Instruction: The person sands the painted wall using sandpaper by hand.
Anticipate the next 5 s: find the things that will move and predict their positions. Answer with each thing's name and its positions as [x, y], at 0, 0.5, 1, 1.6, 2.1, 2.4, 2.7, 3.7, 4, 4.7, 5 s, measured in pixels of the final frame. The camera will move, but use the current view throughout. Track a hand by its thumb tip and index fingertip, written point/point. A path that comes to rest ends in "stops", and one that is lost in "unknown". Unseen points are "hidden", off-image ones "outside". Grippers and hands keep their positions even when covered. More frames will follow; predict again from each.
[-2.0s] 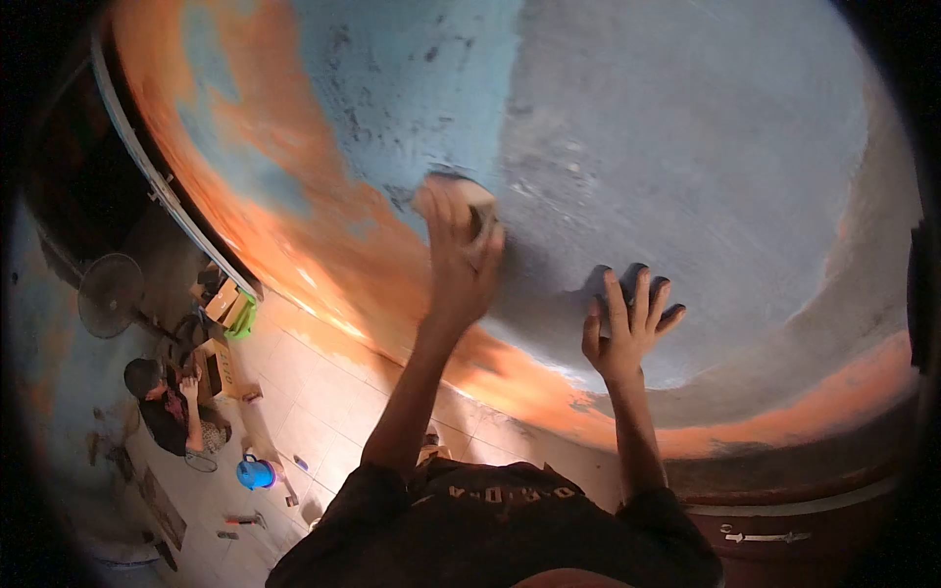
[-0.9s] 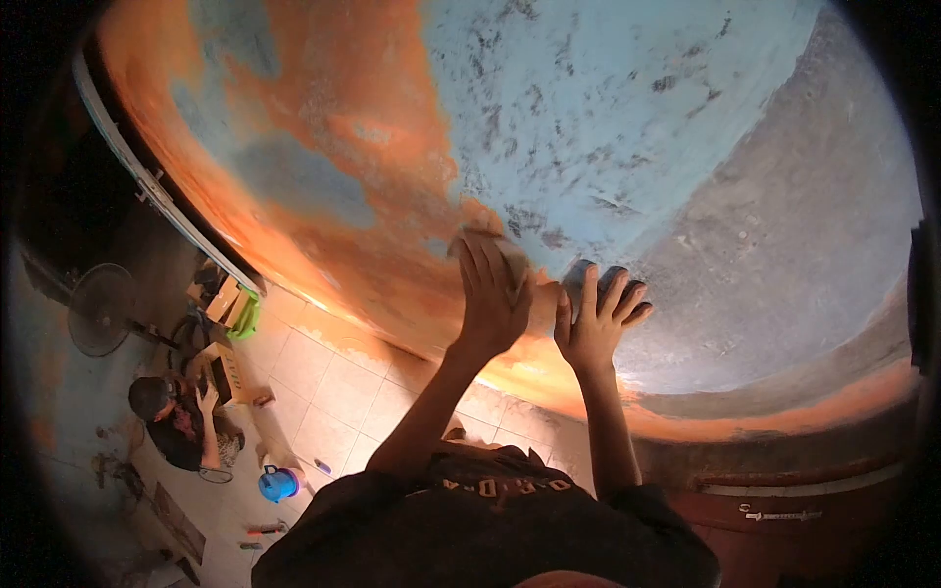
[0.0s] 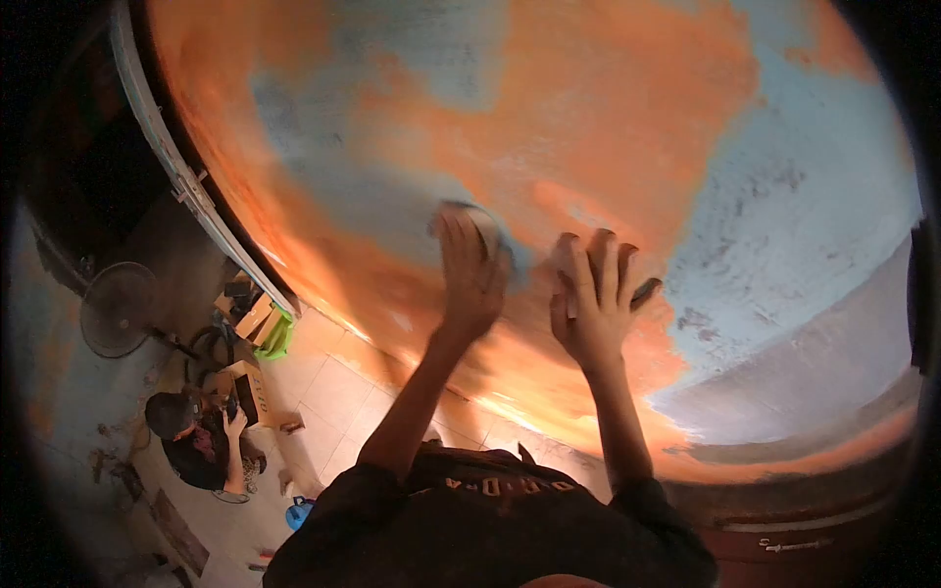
folded sheet of sandpaper: [470, 229] [441, 236] [446, 245] [430, 212] [419, 200] [452, 252] [422, 195] [461, 238] [425, 180] [468, 238] [464, 235]
left hand: [497, 256]/[461, 218] [473, 258]/[431, 223] [479, 264]/[439, 226] [465, 242]/[427, 201] [457, 227]/[415, 184] [482, 269]/[445, 226] [459, 225]/[416, 180] [492, 262]/[458, 215] [468, 211]/[427, 160] [501, 273]/[467, 225] [499, 267]/[467, 221]
right hand: [563, 286]/[573, 245] [508, 270]/[509, 233] [509, 267]/[512, 231] [509, 265]/[514, 231] [509, 267]/[513, 231] [509, 266]/[514, 230] [512, 267]/[516, 231] [513, 267]/[517, 232] [516, 270]/[519, 234] stops

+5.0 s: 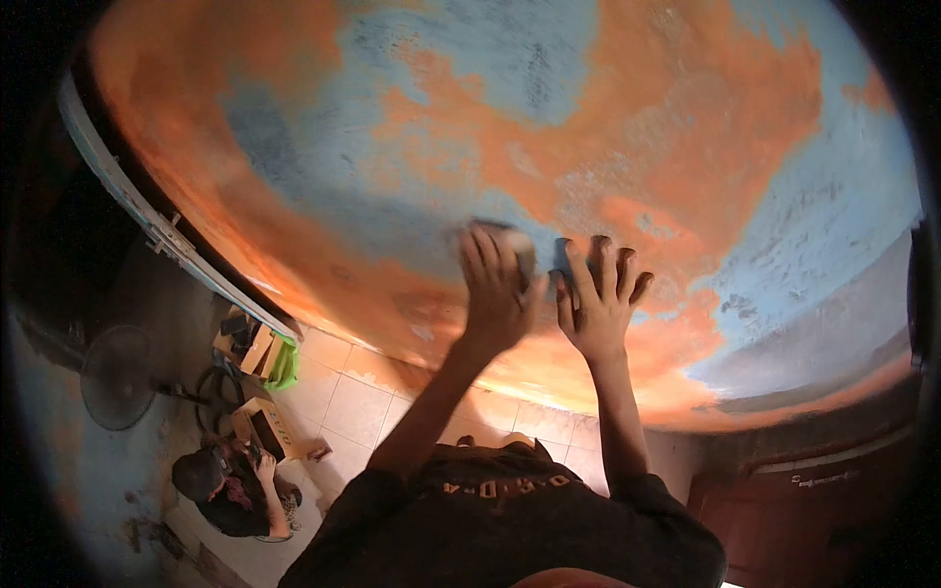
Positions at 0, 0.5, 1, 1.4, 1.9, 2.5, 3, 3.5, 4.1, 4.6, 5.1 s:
folded sheet of sandpaper: [501, 250] [504, 264] [497, 261] [479, 243] [422, 192] [529, 299] [613, 298] [685, 316] [755, 332] [807, 348] [855, 350]
left hand: [543, 278]/[505, 234] [543, 287]/[499, 244] [542, 293]/[491, 246] [517, 264]/[468, 208] [388, 265]/[433, 186] [443, 282]/[471, 241] [468, 290]/[485, 248] [553, 308]/[561, 258] [708, 325]/[729, 281] [697, 340]/[718, 291] [780, 342]/[782, 287]
right hand: [566, 281]/[569, 247] [566, 281]/[566, 248] [565, 287]/[566, 254] [539, 289]/[544, 248] [434, 270]/[451, 235] [500, 302]/[535, 288] [581, 289]/[626, 284] [640, 310]/[686, 295] [720, 333]/[768, 313] [771, 339]/[821, 337] [829, 348]/[862, 337]

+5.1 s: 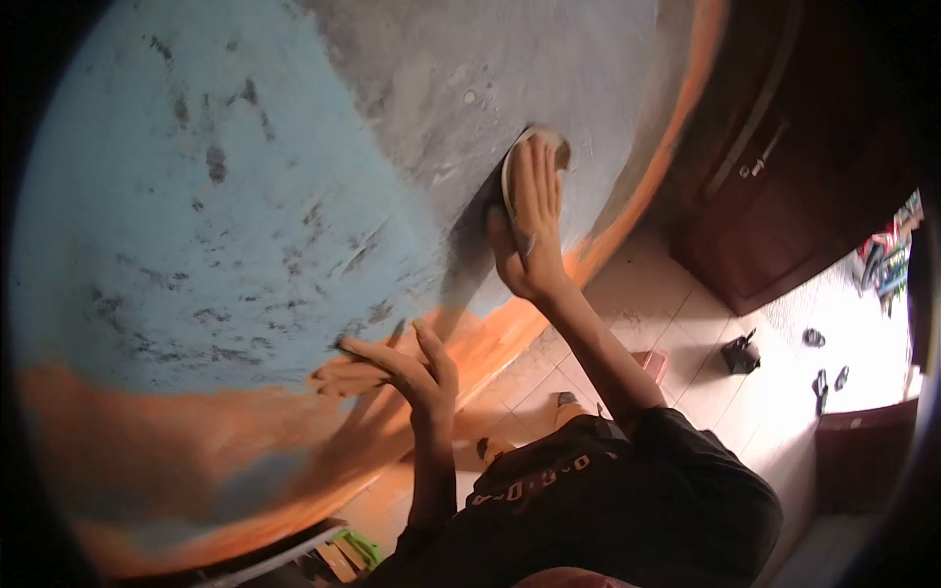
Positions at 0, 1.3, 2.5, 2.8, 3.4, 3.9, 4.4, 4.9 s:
folded sheet of sandpaper: [535, 166] [622, 66] [485, 225] [415, 237] [479, 216] [493, 212] [460, 227] [445, 246]
left hand: [422, 326]/[341, 337] [578, 218]/[522, 204] [520, 190]/[458, 238] [470, 195]/[393, 249] [514, 203]/[467, 217] [527, 205]/[482, 200] [501, 201]/[455, 206] [489, 217]/[437, 231]
right hand: [495, 224]/[520, 148] [605, 121]/[611, 57] [587, 140]/[566, 127] [575, 147]/[548, 138] stops

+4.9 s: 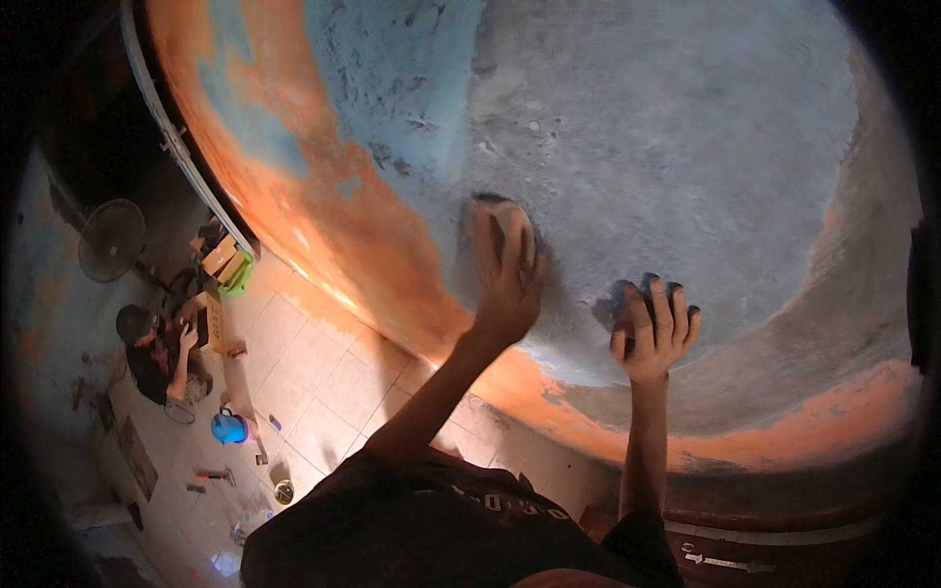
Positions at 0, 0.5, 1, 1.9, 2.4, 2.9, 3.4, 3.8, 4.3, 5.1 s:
folded sheet of sandpaper: [500, 226] [455, 203] [362, 157] [316, 148] [284, 136] [240, 98] [250, 95] [250, 106] [288, 140] [270, 115]
left hand: [539, 260]/[510, 215] [494, 239]/[462, 192] [400, 187]/[375, 150] [347, 166]/[332, 138] [310, 154]/[296, 128] [261, 115]/[247, 92] [262, 123]/[258, 93] [201, 123]/[237, 110] [250, 135]/[260, 114] [247, 136]/[257, 116]
right hand: [632, 320]/[630, 290] [573, 282]/[571, 242] [426, 200]/[412, 174] [385, 183]/[377, 164] [332, 163]/[325, 146] [284, 139]/[275, 123] [271, 144]/[267, 120] [256, 135]/[254, 114] [281, 145]/[288, 135] [271, 117]/[272, 101]

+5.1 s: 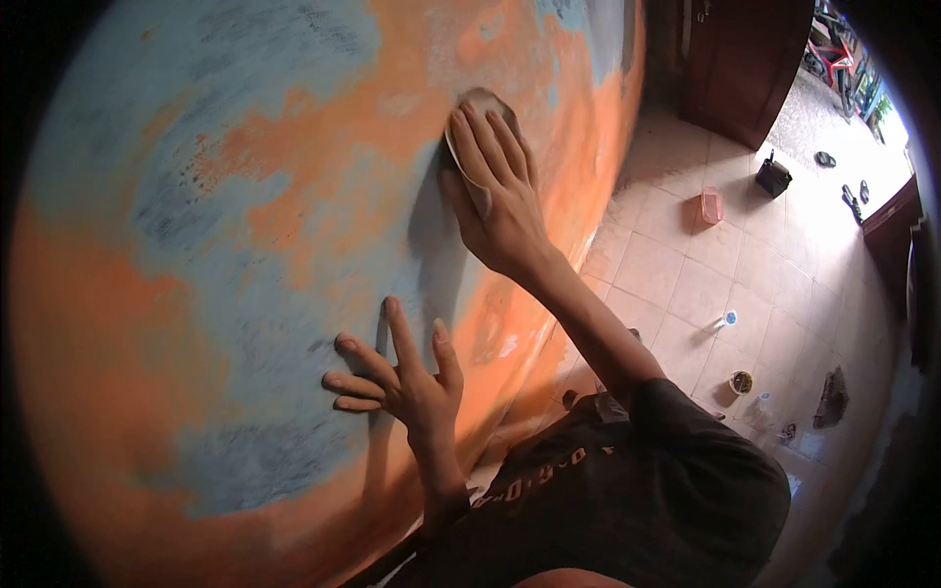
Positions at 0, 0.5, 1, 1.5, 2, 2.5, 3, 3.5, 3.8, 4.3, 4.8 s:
folded sheet of sandpaper: [481, 135] [501, 182] [569, 37] outside outside outside outside outside outside outside outside
left hand: [434, 331]/[393, 306] [465, 269]/[412, 247] [532, 147]/[479, 121] [551, 119]/[498, 78] outside outside outside outside outside outside outside
right hand: [457, 178]/[457, 119] [483, 220]/[477, 157] [553, 78]/[559, 27] [555, 37]/outside [649, 24]/outside [618, 15]/outside outside outside outside outside outside

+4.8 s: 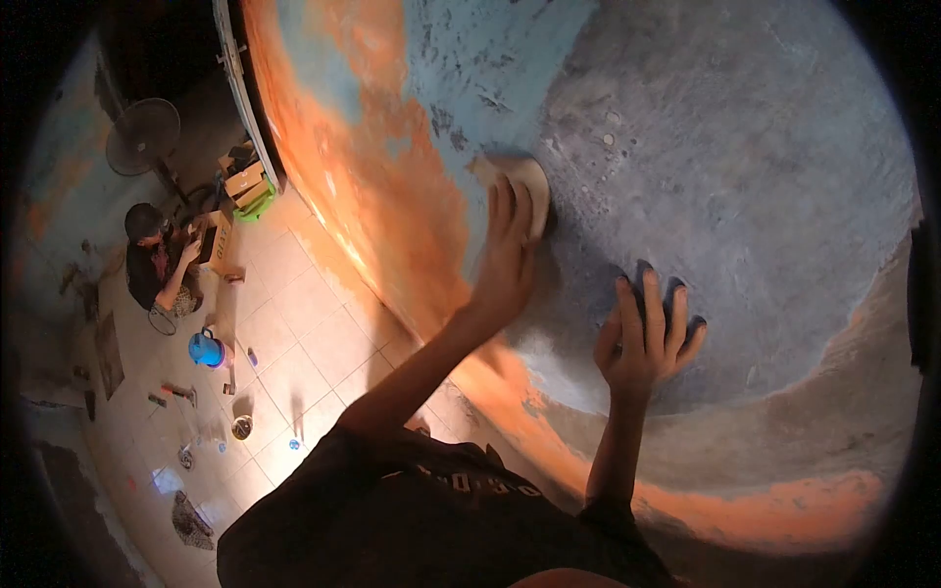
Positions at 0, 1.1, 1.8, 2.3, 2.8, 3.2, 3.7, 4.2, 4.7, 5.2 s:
folded sheet of sandpaper: [515, 191] [394, 115] [374, 112] [353, 94] [310, 56] [308, 45] [307, 34] [337, 85] [341, 86] [334, 82]
left hand: [530, 239]/[524, 188] [413, 145]/[406, 111] [379, 136]/[376, 110] [364, 113]/[357, 87] [309, 69]/[311, 55] [298, 63]/[310, 47] [274, 46]/[293, 32] [297, 63]/[312, 54] [312, 69]/[325, 57] [308, 68]/[322, 46]
right hand: [623, 310]/[622, 285] [463, 170]/[456, 147] [394, 133]/[389, 119] [370, 106]/[367, 95] [311, 67]/[308, 57] [306, 69]/[301, 55] [306, 60]/[310, 39] [328, 92]/[335, 77] [339, 85]/[345, 77] [325, 81]/[337, 70]

